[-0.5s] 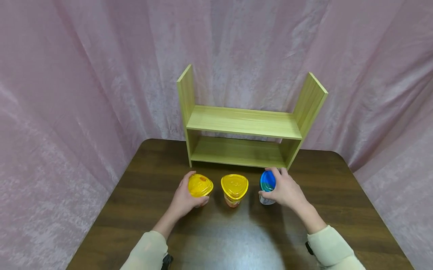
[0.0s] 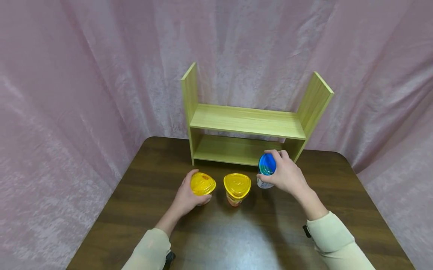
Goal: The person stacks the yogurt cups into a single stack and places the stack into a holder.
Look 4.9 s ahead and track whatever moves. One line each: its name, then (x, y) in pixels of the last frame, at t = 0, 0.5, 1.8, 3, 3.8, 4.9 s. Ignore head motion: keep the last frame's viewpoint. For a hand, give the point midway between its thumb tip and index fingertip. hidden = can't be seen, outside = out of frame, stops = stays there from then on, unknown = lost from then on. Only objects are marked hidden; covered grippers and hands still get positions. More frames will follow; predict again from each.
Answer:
yogurt cup with blue lid: (267, 170) (256, 160) (205, 166) (197, 171) (200, 170) (200, 170)
right hand: (259, 164) (248, 154) (195, 160) (184, 165) (204, 150) (226, 185)

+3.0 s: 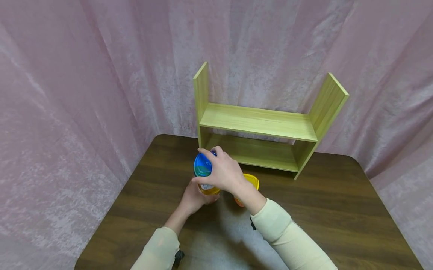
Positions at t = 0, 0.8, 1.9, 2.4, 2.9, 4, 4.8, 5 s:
yogurt cup with yellow lid: (248, 187) (248, 187) (243, 188) (243, 188) (243, 188) (247, 164) (245, 149) (243, 144)
right hand: (194, 164) (214, 149) (234, 185) (235, 185) (235, 185) (241, 159) (238, 142) (236, 137)

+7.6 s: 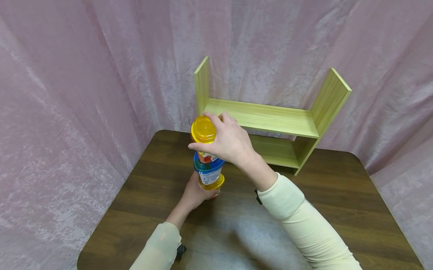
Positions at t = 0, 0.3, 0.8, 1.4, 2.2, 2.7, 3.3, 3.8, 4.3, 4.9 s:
right hand: (195, 129) (196, 128) (201, 123) (240, 122) (268, 132) (283, 137) (306, 138) (320, 132) (317, 126) (314, 133)

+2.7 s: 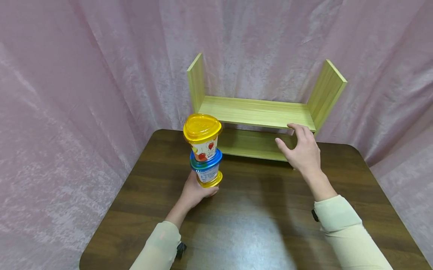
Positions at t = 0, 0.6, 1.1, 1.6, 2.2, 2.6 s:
right hand: (279, 132) (303, 133) (316, 126) (314, 120) (311, 127) (311, 126)

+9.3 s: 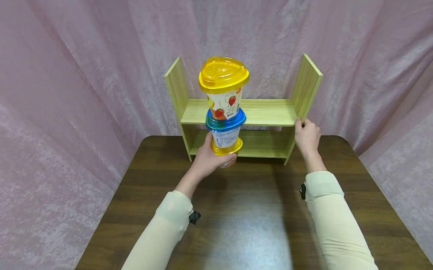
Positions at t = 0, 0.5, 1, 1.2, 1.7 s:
yogurt cup with yellow lid: (227, 154) (232, 150) (234, 144) (235, 141) (238, 136)
yogurt cup with yellow lid: (224, 89) (230, 81) (234, 71) (236, 65) (240, 57)
yogurt cup with blue lid: (225, 130) (231, 124) (234, 117) (235, 113) (238, 106)
left hand: (226, 142) (232, 137) (234, 130) (235, 127) (237, 123)

